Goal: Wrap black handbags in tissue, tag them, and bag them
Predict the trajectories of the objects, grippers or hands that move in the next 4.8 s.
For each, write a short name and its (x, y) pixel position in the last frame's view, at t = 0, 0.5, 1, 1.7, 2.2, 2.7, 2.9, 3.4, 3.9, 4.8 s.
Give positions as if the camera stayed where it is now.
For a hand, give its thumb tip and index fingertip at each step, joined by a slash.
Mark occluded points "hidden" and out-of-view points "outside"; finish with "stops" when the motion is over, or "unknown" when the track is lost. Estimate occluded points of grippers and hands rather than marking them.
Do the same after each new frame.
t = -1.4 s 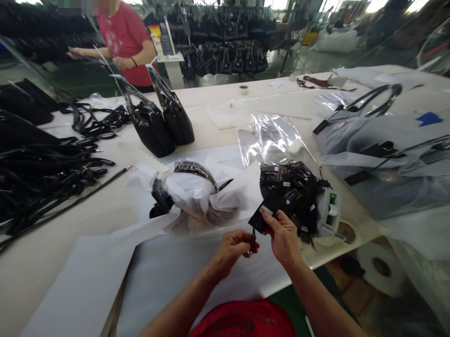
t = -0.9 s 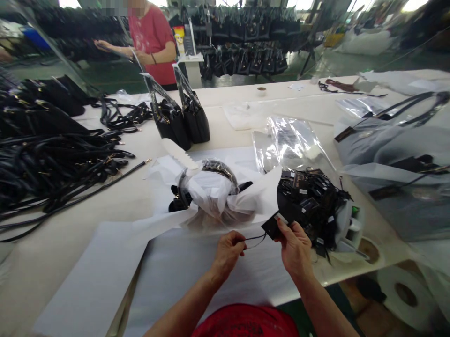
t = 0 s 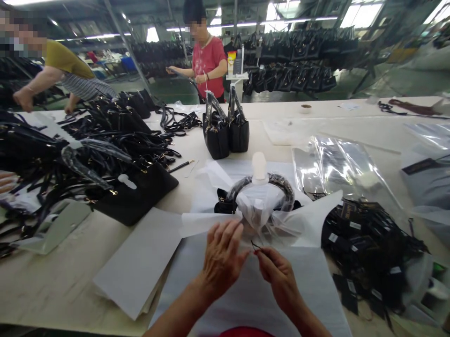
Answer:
black hang tag with string: hidden hidden (248, 239) (244, 237) (248, 238) (232, 240) (236, 238) (249, 250) (240, 236) (239, 225)
left hand: (244, 245)/(244, 229) (243, 239)/(247, 237) (231, 212)/(237, 210) (222, 218)/(225, 217) (217, 208)/(216, 206) (220, 236)/(222, 241) (232, 247)/(235, 252) (231, 256)/(227, 257) (233, 273)/(235, 269) (237, 257)/(243, 247)
right hand: (259, 254)/(254, 257) (238, 213)/(237, 215) (235, 213)/(233, 217) (238, 216)/(240, 220) (237, 214)/(234, 215) (239, 220)/(234, 219) (238, 230)/(245, 219) (249, 250)/(245, 244) (241, 241)/(242, 238) (239, 239)/(231, 246)

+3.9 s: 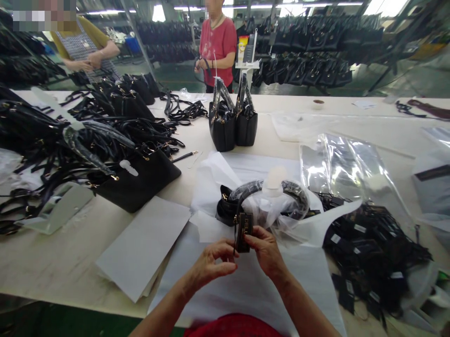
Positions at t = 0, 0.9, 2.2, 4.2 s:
black hang tag with string: (244, 231) (243, 219) (236, 233) hidden
left hand: (236, 267)/(238, 263) (240, 252)/(246, 242) (227, 251)/(234, 251) unknown
right hand: (245, 236)/(245, 233) (243, 234)/(234, 240) (247, 234)/(246, 232) unknown

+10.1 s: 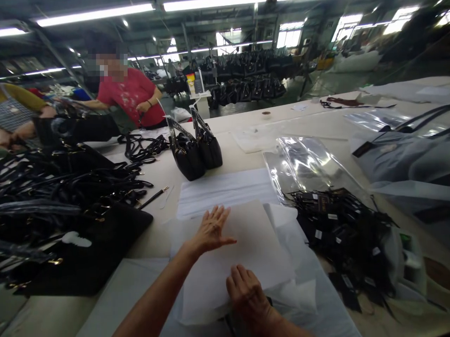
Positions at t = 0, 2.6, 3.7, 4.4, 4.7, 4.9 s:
stiff white paper sheet: (232, 257) hidden (239, 222) (231, 235) stops
clear plastic bag: (302, 168) (286, 149) (267, 140) (233, 151) (230, 152) (230, 155)
right hand: (233, 279)/(229, 287) (261, 168)/(263, 166) (247, 157)/(251, 163) (230, 184)/(231, 177) (234, 192)/(235, 183) (231, 200)/(232, 186)

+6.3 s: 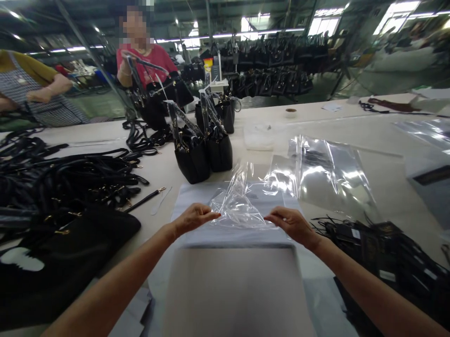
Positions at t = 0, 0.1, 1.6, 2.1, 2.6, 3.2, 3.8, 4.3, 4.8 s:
clear plastic bag: (250, 194) (248, 194) (246, 197) (237, 196) (243, 209) (235, 211) stops
left hand: (221, 216)/(200, 217) (219, 214)/(201, 218) (174, 227)/(173, 229) (180, 226)/(180, 229) (184, 250)/(183, 253) (170, 251)/(168, 251) (175, 249)/(174, 254) (171, 246)/(167, 255) (183, 260)/(168, 261)
right hand: (265, 217)/(272, 223) (267, 214)/(271, 222) (299, 225)/(301, 225) unknown

